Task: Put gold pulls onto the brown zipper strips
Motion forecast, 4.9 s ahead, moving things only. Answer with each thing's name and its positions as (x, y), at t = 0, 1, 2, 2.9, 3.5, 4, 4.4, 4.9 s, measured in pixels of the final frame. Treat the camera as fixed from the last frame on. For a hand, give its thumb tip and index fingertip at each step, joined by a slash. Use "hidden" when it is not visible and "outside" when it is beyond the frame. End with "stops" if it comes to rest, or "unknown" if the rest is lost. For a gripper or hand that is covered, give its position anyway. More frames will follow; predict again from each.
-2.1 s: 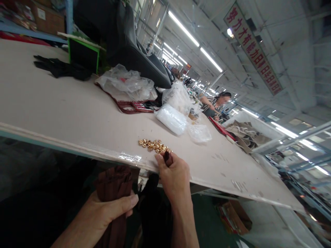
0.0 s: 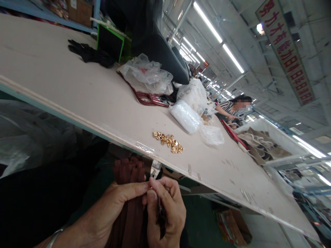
large bundle of brown zipper strips: (129, 189) (132, 186) (125, 187) (125, 187) (126, 184) (129, 177) (133, 173) (135, 171)
small bundle of brown zipper strips: (162, 214) (171, 184) (168, 211) (169, 208) (167, 207) (172, 188) (170, 184) (170, 181)
gold zipper pull: hidden hidden hidden hidden hidden (158, 224) (156, 220) (157, 216)
gold zipper pull: (151, 188) (151, 177) (155, 173) stops
left hand: (154, 186)/(152, 182) (156, 186)/(154, 183) (151, 183)/(144, 173) (153, 185)/(144, 176) (150, 185)/(143, 175) (157, 180)/(149, 173) (157, 177)/(152, 177) (159, 180)/(154, 174)
right hand: (153, 195)/(149, 180) (157, 173)/(153, 171) (151, 194)/(148, 194) (153, 192)/(149, 195) (148, 192)/(150, 199) (160, 183)/(156, 197) (156, 183)/(156, 190) (156, 179)/(156, 188)

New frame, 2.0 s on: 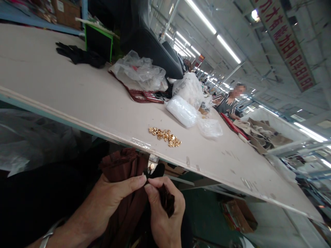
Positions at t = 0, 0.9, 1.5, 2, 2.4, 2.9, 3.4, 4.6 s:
large bundle of brown zipper strips: (123, 181) (123, 181) (124, 179) (126, 171) (130, 167) (132, 165) hidden (128, 167)
small bundle of brown zipper strips: (167, 201) (168, 198) (166, 197) (170, 180) (168, 176) (168, 174) (169, 171) (169, 168)
gold zipper pull: hidden hidden hidden (157, 214) (156, 210) (156, 206) (158, 202) hidden
left hand: (148, 176)/(142, 167) (150, 178)/(141, 170) (149, 178)/(141, 170) (154, 172)/(147, 167) (154, 169)/(150, 170) (157, 173)/(152, 168) unknown
right hand: (150, 187)/(147, 186) (151, 184)/(148, 188) (146, 185)/(149, 191) (158, 175)/(155, 189) (154, 176)/(155, 183) (154, 172)/(155, 181) (154, 169)/(155, 177) (156, 160)/(158, 171)

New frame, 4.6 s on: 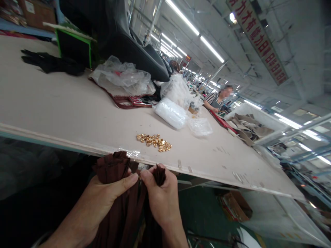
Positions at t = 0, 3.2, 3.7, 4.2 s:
large bundle of brown zipper strips: (114, 182) (119, 204) (105, 200) (105, 196)
small bundle of brown zipper strips: (159, 176) (162, 203) (161, 200) (140, 241)
left hand: (140, 172)/(132, 172) (140, 219)/(142, 192) (134, 192)/(128, 185) (134, 191)/(125, 185)
right hand: (144, 170)/(147, 181) (133, 200)/(139, 195) (139, 197)/(136, 197) (133, 215)/(126, 213)

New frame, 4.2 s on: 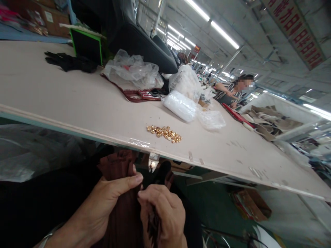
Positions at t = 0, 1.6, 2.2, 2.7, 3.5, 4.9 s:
large bundle of brown zipper strips: (120, 180) (127, 168) (126, 171) (125, 170) (125, 170) hidden
small bundle of brown zipper strips: (154, 222) (169, 173) (169, 175) (170, 171) (171, 167) (159, 134)
left hand: (146, 177)/(138, 172) (155, 169)/(148, 168) (152, 165)/(146, 164) unknown
right hand: (147, 199)/(140, 196) (155, 169)/(154, 176) (156, 166)/(152, 183) (158, 164)/(153, 180) (156, 161)/(158, 172) (158, 137)/(156, 135)

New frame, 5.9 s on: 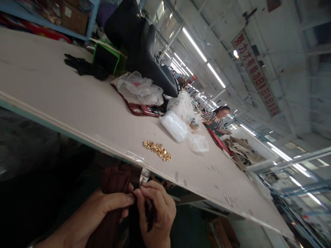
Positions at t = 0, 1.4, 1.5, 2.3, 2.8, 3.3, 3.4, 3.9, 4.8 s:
large bundle of brown zipper strips: (114, 193) (111, 198) (111, 199) (113, 193) (119, 184) (121, 181) (120, 181) (120, 182) (128, 179)
small bundle of brown zipper strips: (150, 212) (159, 204) (159, 205) (156, 208) (158, 194) (158, 190) (159, 189) (161, 191) (158, 174)
gold zipper pull: hidden (143, 233) (143, 233) (137, 236) (143, 227) (142, 223) (142, 222) (144, 219) hidden
right hand: (140, 196)/(136, 196) (142, 196)/(142, 203) (141, 199)/(138, 200) (141, 198)/(137, 203) (146, 190)/(145, 197) (145, 186)/(143, 195) (145, 186)/(143, 195) (151, 180)/(145, 190) (149, 168)/(147, 175)

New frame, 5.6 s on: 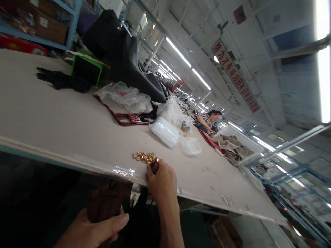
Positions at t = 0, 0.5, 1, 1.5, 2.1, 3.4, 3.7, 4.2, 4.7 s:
large bundle of brown zipper strips: (111, 209) (106, 216) (105, 216) (108, 220) (112, 232) (111, 206) (111, 200) (114, 199) (114, 199)
small bundle of brown zipper strips: (155, 167) (153, 221) (148, 225) (152, 215) (157, 226) (155, 214) (153, 208) (151, 205) (151, 204)
gold zipper pull: hidden hidden hidden hidden outside outside outside (135, 246) (134, 245)
gold zipper pull: hidden (130, 212) (131, 209) (133, 198) (136, 197) stops
right hand: (151, 168)/(151, 171) (135, 211)/(130, 217) (134, 213)/(127, 210) (133, 205)/(131, 201) (135, 223)/(136, 228) (140, 211)/(133, 223) (139, 207)/(137, 220) (136, 204)/(134, 212) (137, 204)/(133, 214)

